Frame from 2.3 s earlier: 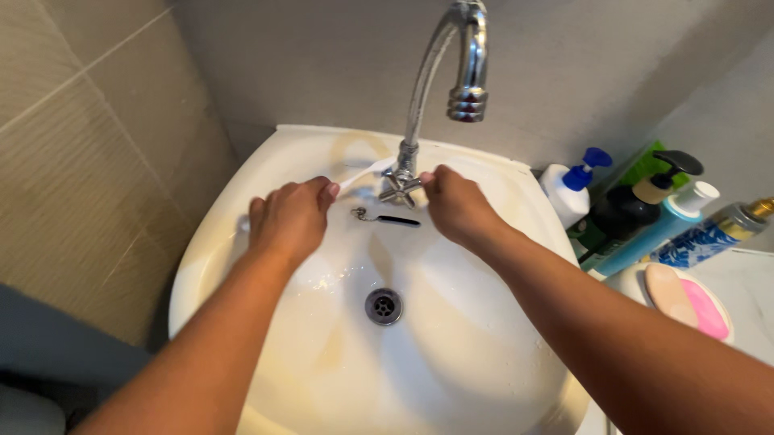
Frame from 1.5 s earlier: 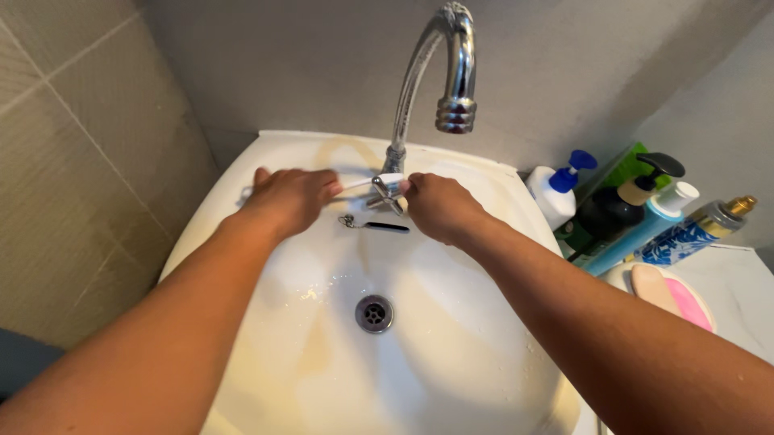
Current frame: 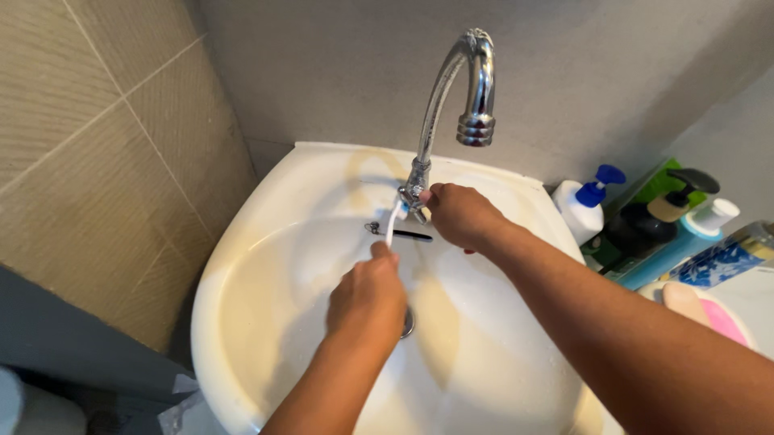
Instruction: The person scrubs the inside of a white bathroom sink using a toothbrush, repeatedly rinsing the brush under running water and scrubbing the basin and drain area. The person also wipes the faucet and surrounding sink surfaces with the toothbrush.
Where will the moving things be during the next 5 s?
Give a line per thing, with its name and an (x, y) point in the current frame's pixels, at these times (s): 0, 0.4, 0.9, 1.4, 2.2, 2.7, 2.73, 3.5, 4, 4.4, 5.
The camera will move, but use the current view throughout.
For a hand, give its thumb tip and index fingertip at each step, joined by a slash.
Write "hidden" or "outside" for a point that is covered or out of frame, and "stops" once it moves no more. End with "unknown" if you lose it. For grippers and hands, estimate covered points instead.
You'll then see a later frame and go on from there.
white and blue toothbrush: (389, 236) (389, 233) (369, 257) (377, 216) (316, 220) (330, 220) (341, 223) (486, 252) (504, 222) (480, 242) (472, 278)
left hand: (386, 260)/(381, 265) (373, 254)/(370, 252) (354, 268)/(362, 261) (354, 231)/(358, 231) (323, 238)/(326, 245) (323, 233)/(324, 240) (334, 241)/(335, 249) (469, 269)/(467, 273) (488, 258)/(488, 262) (481, 258)/(473, 265) (474, 314)/(481, 311)
right hand: (419, 190)/(429, 210) (457, 206)/(449, 234) (443, 204)/(439, 227) (426, 183)/(428, 206) (452, 254)/(449, 276) (475, 258)/(467, 274) (474, 259)/(467, 275) (558, 246)/(541, 260) (601, 237)/(582, 258) (566, 254)/(560, 272) (466, 295)/(452, 308)

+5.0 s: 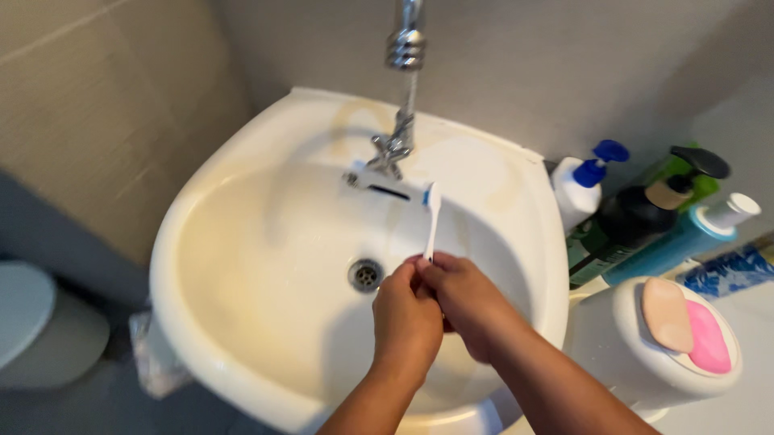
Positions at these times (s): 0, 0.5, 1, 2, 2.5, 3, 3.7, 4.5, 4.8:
white and blue toothbrush: (429, 245) (463, 187) (485, 234) (495, 240) (474, 201) (502, 266) (493, 221) (512, 256) (526, 279)
left hand: (426, 282)/(436, 281) (368, 298)/(357, 265) (369, 301)/(365, 279) (364, 298)/(362, 293) (372, 302)/(368, 297) (372, 302)/(370, 301) (374, 306)/(372, 305) stops
right hand: (416, 259)/(404, 273) (485, 198)/(486, 185) (513, 219)/(504, 220) (502, 207)/(515, 201) (507, 203)/(506, 201) (531, 245)/(515, 244) (540, 225)/(512, 223) (537, 231)/(518, 235) (549, 240)/(532, 245)

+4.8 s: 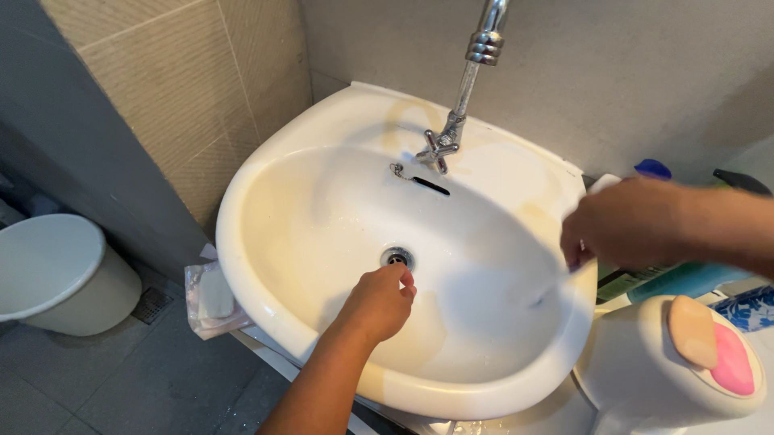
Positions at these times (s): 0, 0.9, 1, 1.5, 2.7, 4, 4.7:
white and blue toothbrush: (560, 278) (540, 215) (552, 260) (513, 204) (379, 168) (393, 180) (327, 193)
left hand: (409, 289)/(405, 290) (412, 292)/(408, 293) (413, 292)/(408, 293) (416, 294)/(411, 294) (373, 185)/(374, 191) (391, 203)/(390, 209) (325, 211)/(323, 221)
right hand: (588, 242)/(569, 247) (578, 229)/(564, 230) (584, 235)/(562, 240) (526, 188)/(538, 188) (484, 184)/(477, 176) (472, 186)/(472, 182) (472, 184)/(473, 182)

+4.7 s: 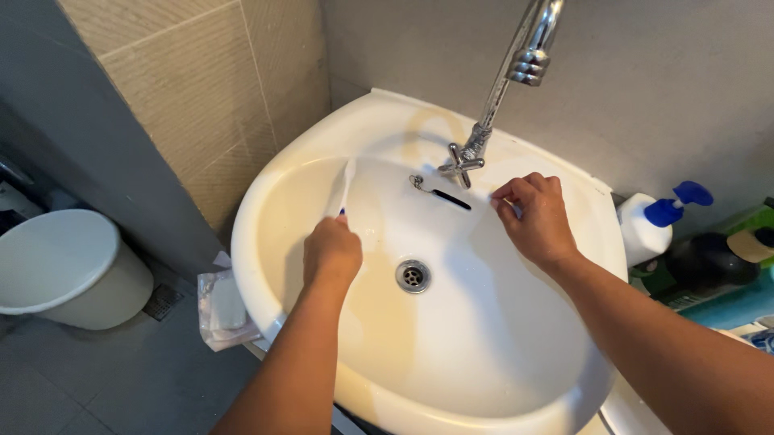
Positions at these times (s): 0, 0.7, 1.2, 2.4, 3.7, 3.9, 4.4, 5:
white and blue toothbrush: (343, 203) (297, 168) (328, 151) (298, 204) (386, 298) (383, 286) (390, 292) (389, 288)
left hand: (340, 222)/(337, 231) (315, 190)/(322, 190) (335, 175)/(337, 182) (279, 213)/(274, 215) (370, 305)/(365, 308) (356, 294)/(354, 298) (369, 312)/(367, 320) (363, 296)/(359, 299)
right hand: (496, 203)/(497, 202) (497, 204)/(498, 202) (497, 204)/(497, 200) (498, 208)/(497, 204) (511, 298)/(506, 299) (517, 296)/(513, 297) (518, 294)/(514, 294) (527, 293)/(520, 292)

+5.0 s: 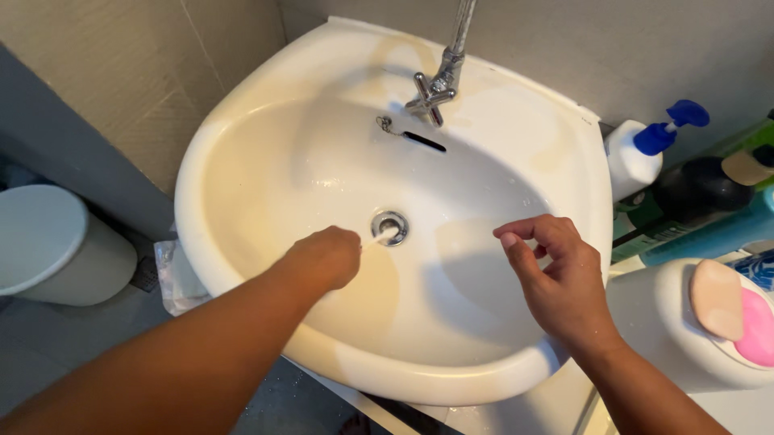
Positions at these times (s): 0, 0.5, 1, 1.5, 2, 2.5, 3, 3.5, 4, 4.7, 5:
white and blue toothbrush: (368, 243) (362, 232) (352, 238) (333, 220) (259, 244) (238, 204) (217, 163) (224, 228) (255, 266) (442, 228) (434, 204)
left hand: (340, 253)/(337, 257) (339, 247)/(337, 249) (325, 248)/(326, 252) (314, 236)/(312, 238) (227, 217)/(225, 212) (214, 181)/(211, 174) (184, 175)/(179, 161) (163, 162)/(162, 149) (284, 217)/(282, 204) (438, 300)/(424, 264) (361, 264)/(363, 248)
right hand: (506, 238)/(500, 237) (510, 241)/(502, 240) (517, 239)/(509, 235) (507, 250)/(502, 249) (492, 249)/(488, 248) (484, 251)/(486, 253) (483, 255)/(484, 257) (486, 255)/(485, 254) (483, 257)/(483, 256) (436, 257)/(408, 267) (450, 212)/(451, 226)

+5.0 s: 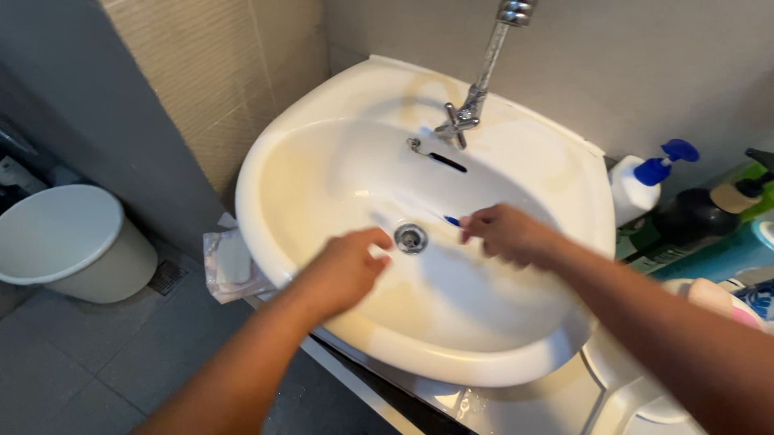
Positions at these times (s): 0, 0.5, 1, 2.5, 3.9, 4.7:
white and blue toothbrush: (450, 220) (429, 159) (417, 191) (437, 171) (398, 161) (379, 223)
left hand: (390, 259)/(392, 247) (370, 267)/(369, 260) (355, 269)/(347, 277) (361, 255)/(347, 261) (351, 258)/(349, 262) (345, 252)/(347, 246)
right hand: (464, 227)/(464, 240) (453, 182)/(461, 187) (428, 186)/(448, 197) (460, 195)/(460, 200) (413, 174)/(425, 188) (403, 235)/(407, 237)

